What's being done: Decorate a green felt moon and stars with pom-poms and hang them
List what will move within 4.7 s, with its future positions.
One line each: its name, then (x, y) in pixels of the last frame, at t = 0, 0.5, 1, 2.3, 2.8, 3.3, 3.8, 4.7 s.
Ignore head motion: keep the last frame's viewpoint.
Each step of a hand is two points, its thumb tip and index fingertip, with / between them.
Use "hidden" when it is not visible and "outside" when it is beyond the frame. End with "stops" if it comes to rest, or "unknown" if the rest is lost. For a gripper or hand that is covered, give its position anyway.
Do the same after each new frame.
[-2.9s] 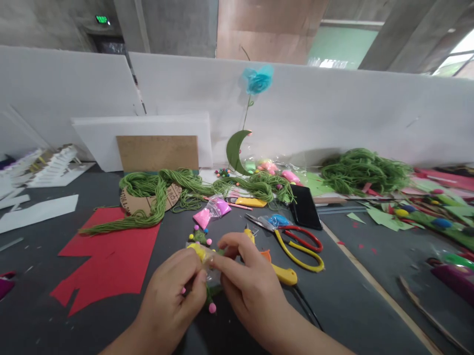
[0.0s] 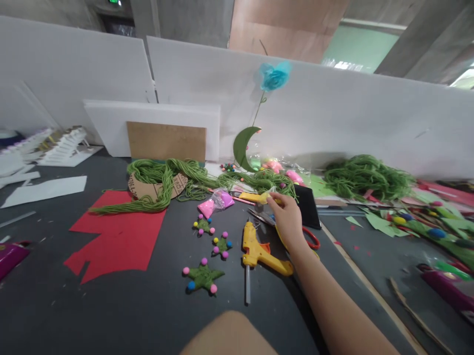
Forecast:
right hand: (268, 198)/(267, 195) (271, 201)/(270, 194) (280, 193)/(281, 192) (188, 325)/(179, 257) (189, 314)/(189, 242) (189, 328)/(182, 255) (192, 313)/(190, 243) (225, 249)/(229, 254)

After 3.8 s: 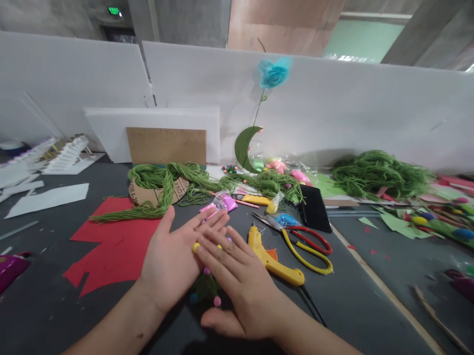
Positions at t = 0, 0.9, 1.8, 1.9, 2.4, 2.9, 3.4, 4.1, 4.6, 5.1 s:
yellow clay ball: (196, 248) (191, 252) (193, 262) (193, 262) (192, 262) (195, 258) hidden hidden (206, 258) (227, 240)
left hand: (181, 206)/(215, 209) (196, 218)/(213, 216) (196, 219)/(217, 219) (194, 216)/(219, 219) (186, 212)/(215, 213) (192, 214)/(219, 218) (185, 215)/(210, 216) (185, 213)/(208, 214) (202, 222)/(226, 224) (226, 239)/(229, 246)
right hand: (191, 335)/(189, 254) (226, 261)/(231, 267) (188, 313)/(187, 248) (187, 318)/(186, 248) (192, 321)/(189, 256) (191, 316)/(191, 249) (181, 350)/(179, 265) (180, 342)/(179, 263) (206, 264)/(201, 253) (228, 243)/(225, 243)

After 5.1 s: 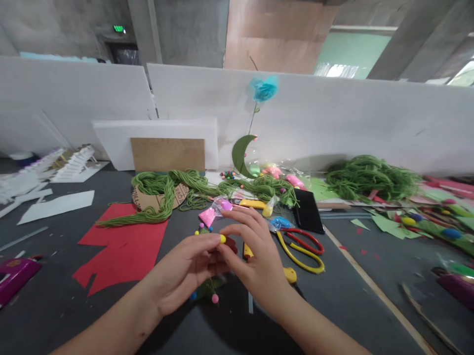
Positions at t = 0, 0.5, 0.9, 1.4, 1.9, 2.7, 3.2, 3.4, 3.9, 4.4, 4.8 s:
yellow clay ball: (222, 239) (202, 237) (202, 242) (199, 253) (199, 251) (200, 253) (200, 255) stops
yellow hot glue gun: (250, 252) (255, 258) (249, 242) (275, 233) (266, 254) (260, 264) (261, 269) stops
left hand: (221, 237)/(224, 244) (204, 243)/(210, 238) (201, 239)/(209, 237) (204, 247)/(205, 249) (200, 246)/(203, 244) (201, 249)/(205, 243) (202, 249)/(203, 249) (203, 249)/(204, 247) stops
right hand: (223, 241)/(220, 241) (271, 268)/(259, 254) (264, 254)/(255, 243) (257, 238)/(258, 239) (246, 263)/(236, 255) (245, 276)/(238, 278) (243, 275)/(235, 273) (241, 279)/(236, 270) (244, 281)/(238, 271) (242, 278)/(239, 279) (241, 277)/(236, 276)

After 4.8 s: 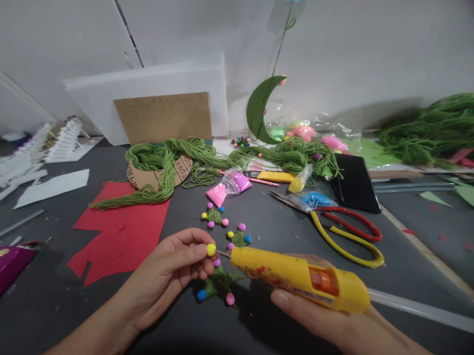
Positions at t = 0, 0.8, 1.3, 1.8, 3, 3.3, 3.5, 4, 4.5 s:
yellow clay ball: (211, 249) (236, 279) (239, 281) (239, 283) (238, 280) (238, 280) (238, 280) (238, 280) (241, 269)
yellow hot glue gun: (299, 277) (300, 237) (299, 240) (297, 240) (308, 229) (311, 214) (293, 227) (290, 237) (296, 259)
left hand: (213, 249)/(213, 246) (233, 282)/(239, 280) (235, 285)/(241, 281) (236, 285)/(243, 284) (210, 307)/(202, 262) (205, 290)/(209, 277) (199, 290)/(210, 279) (200, 285)/(211, 274) (204, 281)/(216, 266)
right hand: (271, 290)/(261, 281) (275, 243)/(275, 258) (272, 245)/(270, 254) (270, 247)/(270, 257) (284, 240)/(279, 243) (302, 244)/(292, 225) (306, 247)/(293, 237) (324, 255)/(301, 244) (252, 282)/(243, 274)

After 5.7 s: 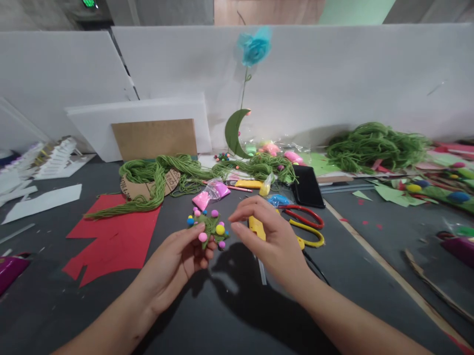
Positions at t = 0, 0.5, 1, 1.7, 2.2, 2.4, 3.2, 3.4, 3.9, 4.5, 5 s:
yellow clay ball: (220, 230) (223, 234) (223, 231) (221, 229) (225, 240) (223, 239) (222, 239) (222, 240) (223, 238) (224, 244) (226, 251)
left hand: (207, 224)/(209, 236) (206, 224)/(208, 243) (203, 223)/(207, 240) (206, 227)/(209, 239) (210, 230)/(210, 232) (208, 229)/(210, 230) (207, 227)/(209, 227) (208, 228)/(210, 224) (207, 228)/(209, 226) (208, 231)/(210, 227) (212, 235)/(215, 230)
right hand: (234, 222)/(233, 225) (225, 233)/(216, 231) (224, 233)/(218, 227) (223, 237)/(221, 231) (227, 233)/(220, 233) (228, 231)/(221, 231) (224, 240)/(212, 238) (223, 243)/(212, 238) (224, 243)/(209, 232) (220, 244)/(215, 239) (216, 248)/(211, 246)

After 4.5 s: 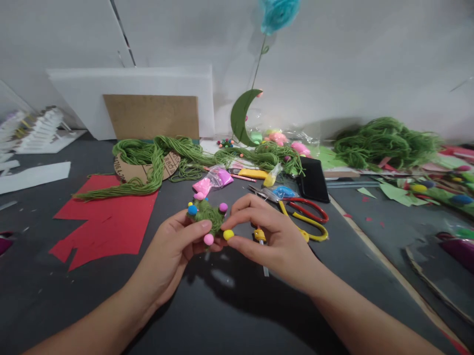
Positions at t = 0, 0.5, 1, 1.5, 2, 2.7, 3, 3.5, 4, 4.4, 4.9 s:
small bag of yellow clay: (270, 178) (270, 178) (270, 178) (270, 178) (270, 178) (270, 178) (270, 178) (270, 178) (270, 178) (271, 181) (288, 204)
yellow clay ball: (228, 235) (230, 241) (232, 248) (234, 254) (233, 258) (232, 264) stops
large green star with pom-poms: (210, 218) (213, 218) (212, 219) (216, 232) (218, 227) (211, 277) (214, 272) stops
left hand: (215, 220)/(217, 216) (219, 225)/(223, 220) (220, 225)/(220, 223) (222, 234)/(223, 231) (229, 234)/(231, 230) (184, 194)/(181, 196) (183, 191)/(180, 195) (175, 191)/(176, 212) (190, 190)/(188, 195) (208, 179)/(206, 177) (208, 165)/(202, 174)
right hand: (230, 235)/(224, 229) (224, 240)/(219, 237) (223, 246)/(222, 243) (240, 216)/(235, 205) (238, 219)/(238, 218) (232, 239)/(230, 242) (253, 201)/(245, 201) (249, 213)/(235, 204) (296, 177)/(284, 172) (282, 173)/(269, 171) (298, 180)/(295, 180)

